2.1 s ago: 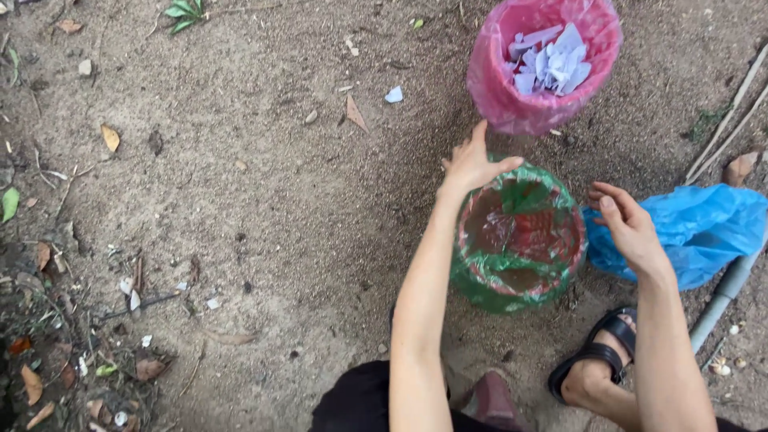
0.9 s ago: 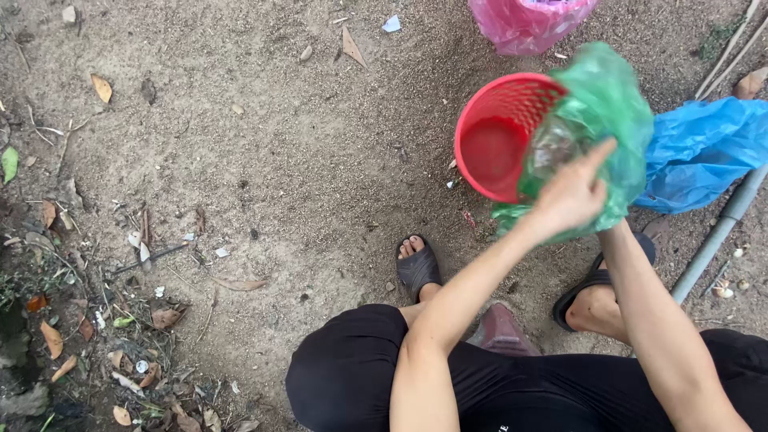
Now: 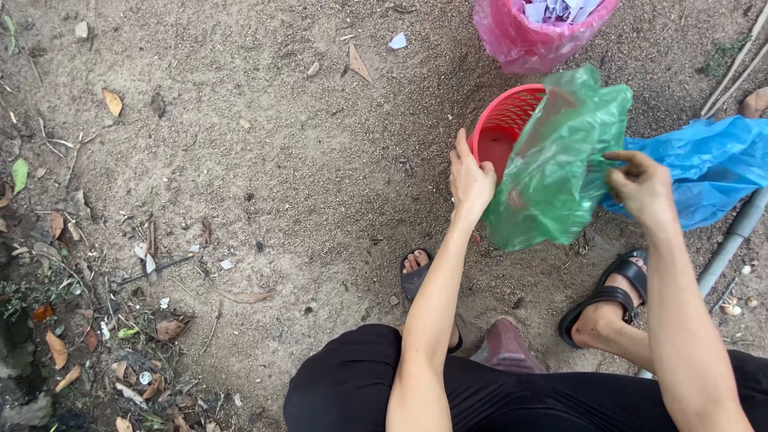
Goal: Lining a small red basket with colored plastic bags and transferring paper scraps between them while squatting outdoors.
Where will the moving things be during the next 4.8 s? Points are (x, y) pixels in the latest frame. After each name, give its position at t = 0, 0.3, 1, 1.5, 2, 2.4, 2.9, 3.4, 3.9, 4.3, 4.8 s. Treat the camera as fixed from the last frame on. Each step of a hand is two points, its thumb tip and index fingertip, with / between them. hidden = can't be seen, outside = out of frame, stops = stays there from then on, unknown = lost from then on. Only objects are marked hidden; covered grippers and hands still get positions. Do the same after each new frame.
green plastic bag: (558, 162) (609, 145) (428, 90) (358, 144) stops
blue plastic bag: (708, 170) (708, 170) (708, 170) (678, 163) (654, 140) (549, 146) (558, 148) (574, 136) (526, 173) (543, 150) (532, 142)
red plastic basket: (506, 130) (519, 133) (535, 136) stops
left hand: (483, 163)/(456, 128) (497, 147)/(454, 122) (407, 123)/(395, 95) (383, 160)/(326, 164) (555, 159)/(553, 110) (452, 154)/(455, 140) (464, 132)/(474, 125) (482, 118)/(487, 111) (437, 172)/(435, 174) (504, 117)/(494, 92) (499, 190)/(498, 189)
right hand: (610, 172)/(611, 154) (710, 156)/(703, 152) (700, 142)/(698, 125) (659, 177)/(670, 167) (739, 197)/(735, 182) (699, 130)/(706, 111) (629, 151)/(630, 141) (642, 140)/(630, 128) (593, 184)/(581, 180) (629, 154)/(648, 135) (553, 193)/(555, 166)

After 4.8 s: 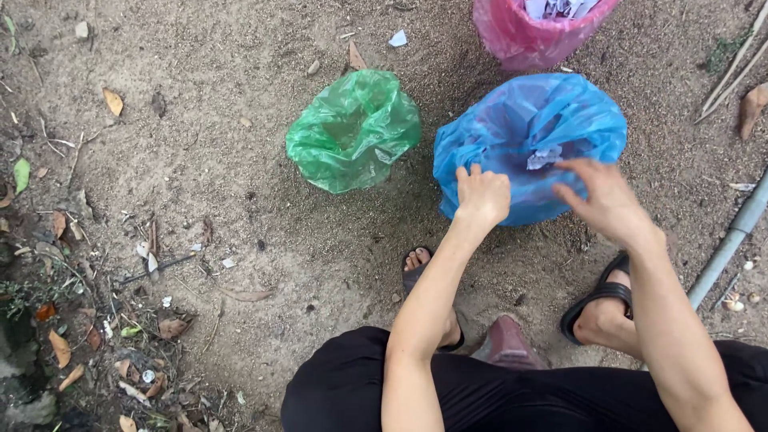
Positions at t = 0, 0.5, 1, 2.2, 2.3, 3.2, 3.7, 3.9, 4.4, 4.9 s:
blue plastic bag: (530, 146) (532, 141) (548, 155) (541, 152) (536, 150) (526, 172) (470, 154) (470, 154) (541, 152) (524, 111)
pink plastic bag: (542, 32) (542, 32) (542, 32) (551, 4) (549, 4) (651, 65) (551, 164) (546, 164) (676, 81) (702, 95)
red plastic basket: (530, 150) (530, 150) (530, 150) (540, 112) (537, 108) (525, 161) (530, 156) (531, 154) (536, 149) (519, 111)
red plastic basket: (544, 29) (544, 29) (544, 29) outside outside (651, 71) (651, 103) (665, 118) (676, 86) (707, 97)
white paper scraps: (558, 8) (558, 8) (558, 8) (557, 6) (556, 6) (578, 135) (556, 144) (547, 147) (525, 156) (507, 118)
left hand: (498, 194)/(496, 193) (501, 154)/(492, 139) (497, 163)/(484, 141) (481, 146)/(477, 115) (480, 143)/(477, 113) (468, 107)/(483, 97) (493, 119)/(494, 106) (502, 111)/(500, 97) (494, 115)/(475, 98) (461, 129)/(445, 120)
right hand: (551, 198)/(553, 171) (515, 176)/(517, 157) (509, 182)/(506, 157) (579, 36)/(567, 53) (564, 47)/(554, 55) (636, 147)/(645, 125) (639, 178)/(654, 135) (640, 170)/(656, 140) (668, 143)/(671, 135) (682, 156)/(671, 153)

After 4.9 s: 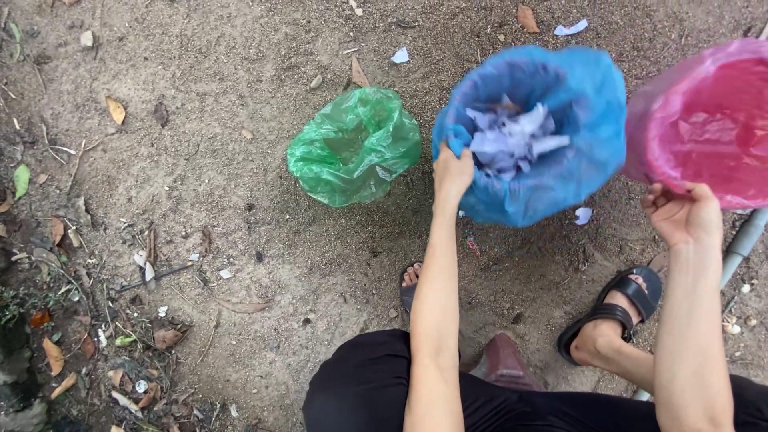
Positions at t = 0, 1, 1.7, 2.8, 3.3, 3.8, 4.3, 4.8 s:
blue plastic bag: (530, 134) (584, 3) (572, 61) stops
pink plastic bag: (706, 122) (548, 179) (549, 155) (578, 151) (550, 153) (559, 144) (602, 166) (724, 123)
red plastic basket: (526, 134) (572, 25) (569, 38) hidden hidden hidden hidden hidden
red plastic basket: (710, 125) (554, 182) (550, 157) (561, 157) (536, 176) (536, 161) (533, 188) (543, 183)
white paper scraps: (512, 139) (569, 27) stops
left hand: (467, 148)/(451, 138) (544, 62)/(494, 61) (469, 162)/(484, 172) (525, 175)/(486, 160) (549, 182)/(495, 155) (543, 182)/(533, 156) (488, 176)/(486, 140) (494, 182)/(491, 149)
right hand: (685, 181)/(674, 178) (575, 211)/(565, 212) (629, 176)/(593, 178) (572, 200)/(564, 193) (565, 206)/(577, 181) (546, 213)/(551, 197) (646, 184)/(647, 162) (730, 166)/(735, 162)

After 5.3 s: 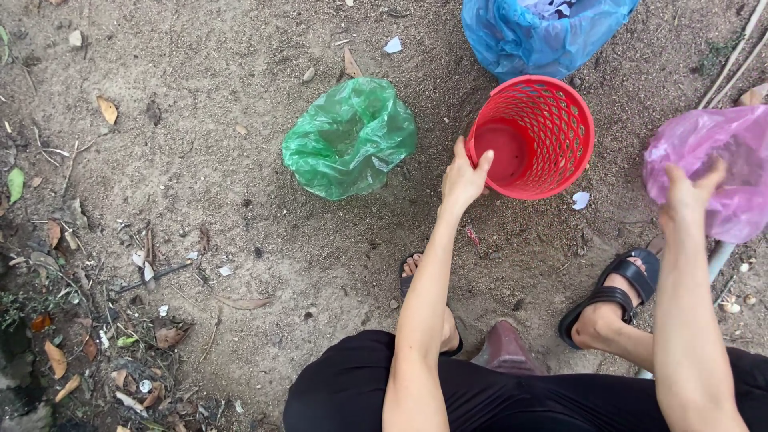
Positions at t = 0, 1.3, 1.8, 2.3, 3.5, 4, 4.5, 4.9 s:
green plastic bag: (348, 138) (569, 133) (550, 143) (526, 147) (532, 134) (530, 129) (531, 115) (537, 132)
blue plastic bag: (547, 36) (547, 36) (547, 36) (547, 36) (547, 36) (547, 36) (560, 7) (647, 16)
red plastic basket: (554, 16) (554, 16) (554, 16) (554, 16) (554, 16) (554, 16) (559, 16) (646, 21)
white paper scraps: (550, 8) (550, 8) (550, 8) (550, 8) (550, 8) (550, 8) (559, 16) outside
left hand: (487, 156)/(461, 135) (579, 228)/(573, 222) (453, 130)/(432, 123) (428, 152)/(428, 151) (500, 151)/(497, 121) (474, 149)/(475, 121) (473, 150)/(474, 123) (482, 149)/(468, 107)
right hand: (664, 166)/(724, 157) (686, 142)/(679, 138) (653, 142)/(630, 125) (606, 154)/(617, 128) (521, 163)/(516, 149) (613, 30)/(621, 42) (566, 67)/(558, 71) (640, 77)/(640, 65)

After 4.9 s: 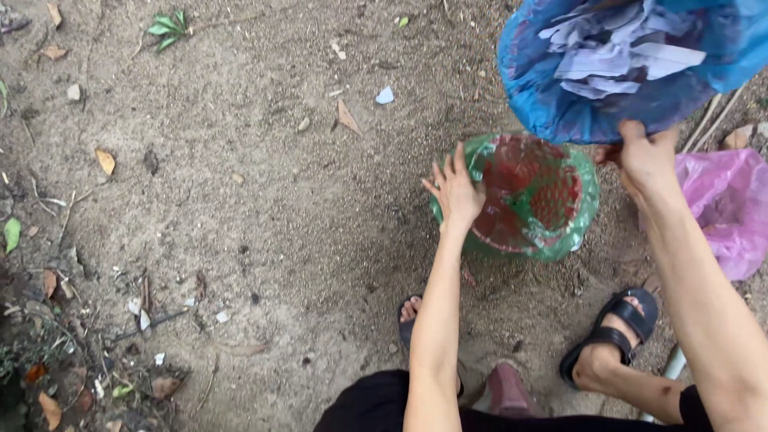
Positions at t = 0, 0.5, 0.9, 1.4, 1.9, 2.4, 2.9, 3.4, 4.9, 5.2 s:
green plastic bag: (518, 198) (477, 301) (477, 301) (477, 301) (477, 301) (512, 234) (505, 235) (533, 211) (536, 151) (536, 151)
blue plastic bag: (624, 66) (586, 147) (616, 161) (620, 134) (387, 111) (369, 135) (369, 135) (369, 135) (506, 166) (511, 181)
red plastic basket: (624, 66) (630, 128) (656, 175) (631, 133) (386, 112) (368, 138) (368, 138) (368, 138) (511, 181) (512, 223)
red plastic basket: (526, 194) (501, 295) (501, 295) (501, 295) (501, 295) (522, 223) (515, 222) (544, 186) (532, 104) (532, 104)
white paper scraps: (618, 50) (504, 220) (516, 220) (516, 220) (516, 220) (516, 220) (520, 188) (553, 153) (540, 65) (540, 65)
left hand: (471, 186)/(456, 146) (465, 148)/(481, 140) (472, 147)/(489, 119) (554, 188)/(506, 138) (387, 175)/(363, 165) (396, 177)/(347, 175) (515, 209)/(511, 190) (455, 180)/(428, 145) (524, 237)/(520, 217) (499, 177)/(475, 153)
right hand: (621, 120)/(620, 108) (597, 199)/(612, 186) (622, 199)/(626, 187) (624, 192)/(623, 175) (589, 199)/(616, 173) (557, 213)/(555, 204) (548, 219)/(542, 212) (583, 190)/(568, 188) (612, 161)/(595, 153) (600, 196)/(571, 198)

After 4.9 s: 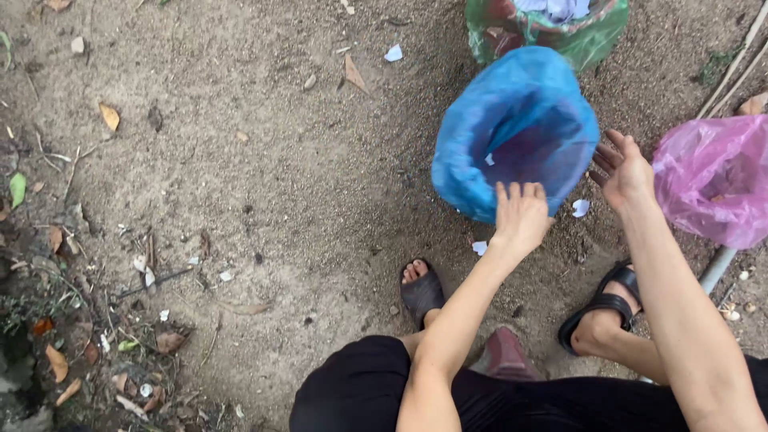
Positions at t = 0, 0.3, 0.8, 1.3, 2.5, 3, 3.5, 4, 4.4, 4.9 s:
blue plastic bag: (516, 134) (521, 145) (542, 156) (551, 151) (458, 121) (563, 188) (565, 166) (496, 90) (414, 87) (350, 157)
red plastic basket: (522, 142) (524, 163) (520, 178) (520, 178) (631, 113) (433, 154) (416, 149) (416, 149) (473, 152) (542, 130)
left hand: (530, 209)/(527, 189) (509, 143)/(486, 118) (466, 172)/(466, 168) (554, 173)/(534, 138) (431, 160)/(432, 150) (519, 208)/(522, 193) (537, 196)/(536, 187) (457, 137)/(455, 119) (397, 142)/(391, 130) (389, 179)/(361, 163)
right hand: (624, 136)/(607, 129) (609, 173)/(579, 174) (604, 169)/(600, 156) (576, 186)/(594, 152) (641, 172)/(645, 156) (479, 182)/(486, 150) (522, 179)/(531, 139) (552, 192)/(554, 164) (494, 191)/(491, 176) (553, 195)/(553, 174)

